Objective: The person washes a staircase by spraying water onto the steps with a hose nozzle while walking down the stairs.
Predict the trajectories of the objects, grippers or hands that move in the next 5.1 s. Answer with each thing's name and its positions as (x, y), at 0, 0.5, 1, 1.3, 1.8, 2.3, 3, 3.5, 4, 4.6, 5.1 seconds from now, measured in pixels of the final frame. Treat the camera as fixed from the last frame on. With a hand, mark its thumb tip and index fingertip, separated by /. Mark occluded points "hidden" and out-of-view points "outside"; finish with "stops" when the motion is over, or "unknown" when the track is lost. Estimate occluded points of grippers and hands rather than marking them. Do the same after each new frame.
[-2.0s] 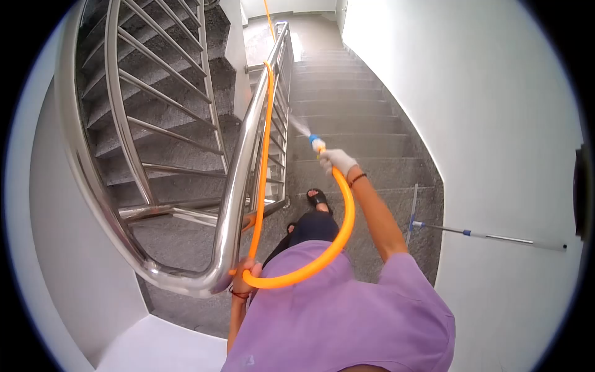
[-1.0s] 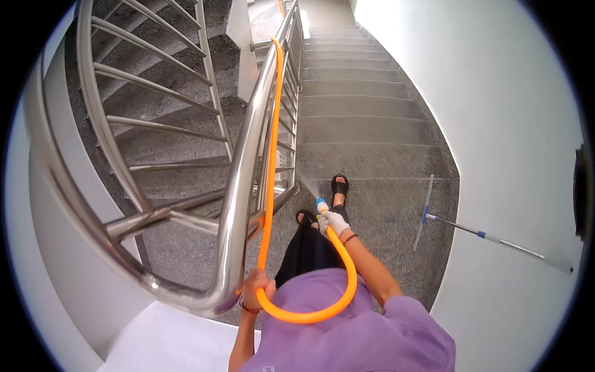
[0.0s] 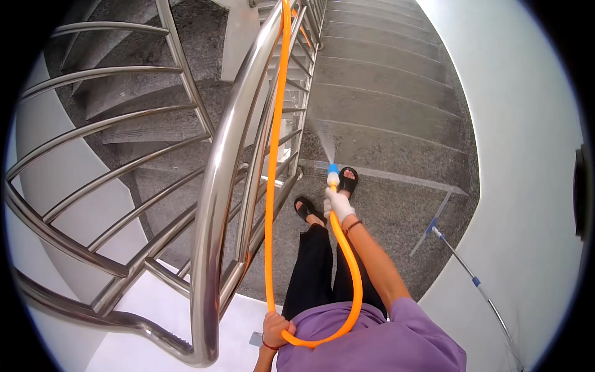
orange hose with spray nozzle: (356, 310) (352, 294) (324, 295) (324, 287) (318, 295) (334, 285) (354, 304) (331, 294) (354, 287) (348, 291) (367, 296)
right hand: (327, 189)/(329, 197) (336, 170)/(336, 173) (282, 181)/(287, 182) (312, 180)/(315, 181) (285, 187)/(291, 189) (325, 176)/(330, 178) (323, 200)/(331, 203) (295, 189)/(301, 190) (355, 187)/(361, 191) (297, 191)/(305, 194) (373, 200)/(377, 204)

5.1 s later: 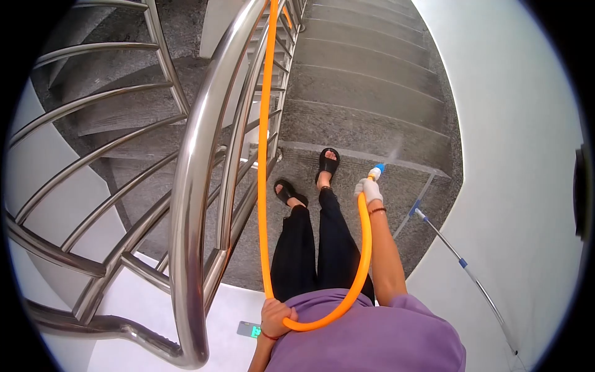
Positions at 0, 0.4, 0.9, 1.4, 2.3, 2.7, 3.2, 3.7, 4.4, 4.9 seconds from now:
orange hose with spray nozzle: (360, 279) (346, 278) (371, 267) (376, 287) (384, 280) (388, 280) (385, 283) (382, 285) (386, 289) (385, 299)
left hand: (293, 309)/(287, 317) (296, 312)/(290, 320) (308, 306)/(301, 312) (310, 315)/(298, 315) (316, 308)/(308, 303) (321, 308)/(314, 302) (311, 306)/(301, 303) (310, 305)/(301, 302) (307, 310)/(296, 306) (307, 319)/(296, 319)
right hand: (359, 179)/(364, 183) (289, 176)/(295, 176) (366, 160)/(371, 162) (365, 186)/(371, 191) (404, 206)/(402, 207) (418, 209)/(414, 210) (410, 204)/(406, 207) (408, 210)/(407, 212) (416, 221)/(412, 222) (418, 221)/(418, 223)

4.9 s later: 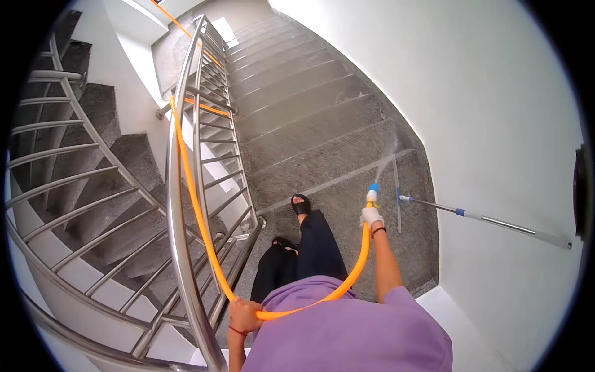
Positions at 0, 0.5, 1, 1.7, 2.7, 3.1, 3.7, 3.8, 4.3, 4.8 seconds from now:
orange hose with spray nozzle: (346, 285) (305, 283) (277, 263) (190, 223) (113, 230) (108, 212) (135, 194) (129, 192) stops
left hand: (266, 312)/(258, 313) (219, 316)/(212, 326) (181, 262)/(174, 273) (123, 250)/(125, 258) (147, 262)/(151, 272) (148, 260)/(152, 270) (153, 251)/(155, 260) (154, 251)/(156, 259) (158, 253)/(160, 256) (157, 252)/(159, 255)
right hand: (361, 211)/(361, 213) (341, 203)/(341, 205) (295, 176)/(300, 175) (163, 119)/(163, 123) (106, 161)/(110, 155) (122, 200)/(126, 196) (147, 215)/(152, 210) (144, 215)/(149, 210) (142, 205)/(145, 202) (146, 206)/(148, 202)

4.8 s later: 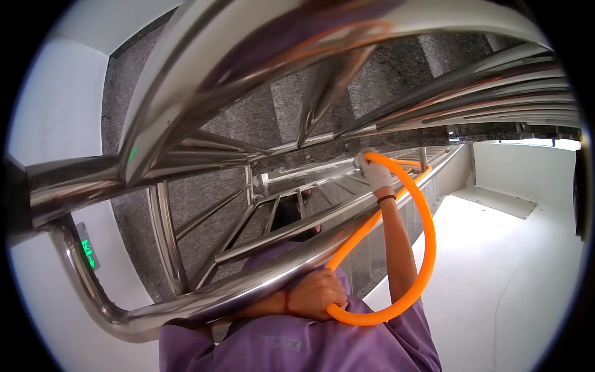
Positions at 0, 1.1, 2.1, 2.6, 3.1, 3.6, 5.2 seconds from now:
right hand: (360, 156)/(362, 156) (362, 157)/(362, 158) (365, 158)/(364, 158) (362, 158)/(363, 159) (360, 160)/(360, 162) (353, 167)/(355, 176) (379, 158)/(380, 157)

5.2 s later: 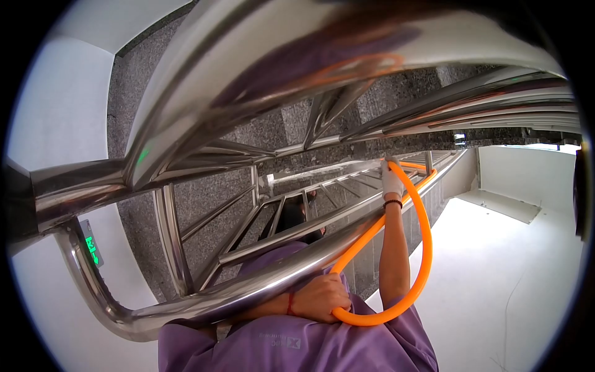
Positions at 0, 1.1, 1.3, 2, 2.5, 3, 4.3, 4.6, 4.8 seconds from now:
right hand: (385, 162)/(386, 160) (385, 162)/(386, 161) (384, 162)/(385, 162) (386, 160)/(387, 160) (377, 168)/(378, 170) (379, 166)/(379, 168) (402, 159)/(403, 158) stops

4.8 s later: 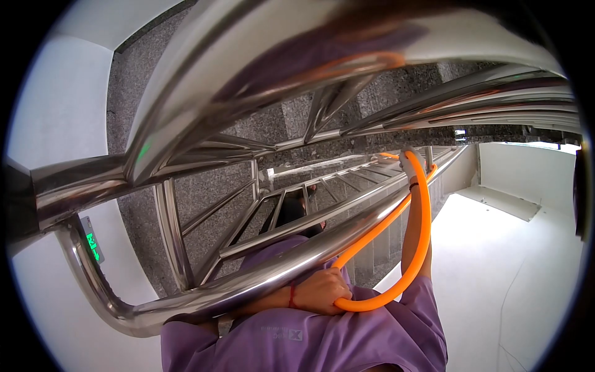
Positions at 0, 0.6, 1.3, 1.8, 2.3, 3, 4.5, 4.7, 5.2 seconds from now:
orange hose with spray nozzle: (418, 259) (420, 263) (420, 264) (397, 334) (371, 344) (372, 327) (382, 330) (381, 327) (377, 326)
left hand: (347, 307)/(339, 302) (346, 308)/(341, 303) (346, 307)/(342, 305) (341, 313)/(341, 313) (344, 324)/(344, 325) (350, 325)/(350, 325) (344, 321)/(346, 322) (343, 319)/(346, 321) (340, 318)/(343, 319)
right hand: (403, 153)/(404, 152) (401, 153)/(401, 151) (400, 156)/(402, 157) (445, 243)/(445, 240) (423, 274)/(425, 272) (420, 254)/(421, 251) (431, 238)/(431, 234) (428, 238)/(429, 235) (423, 250)/(423, 248)

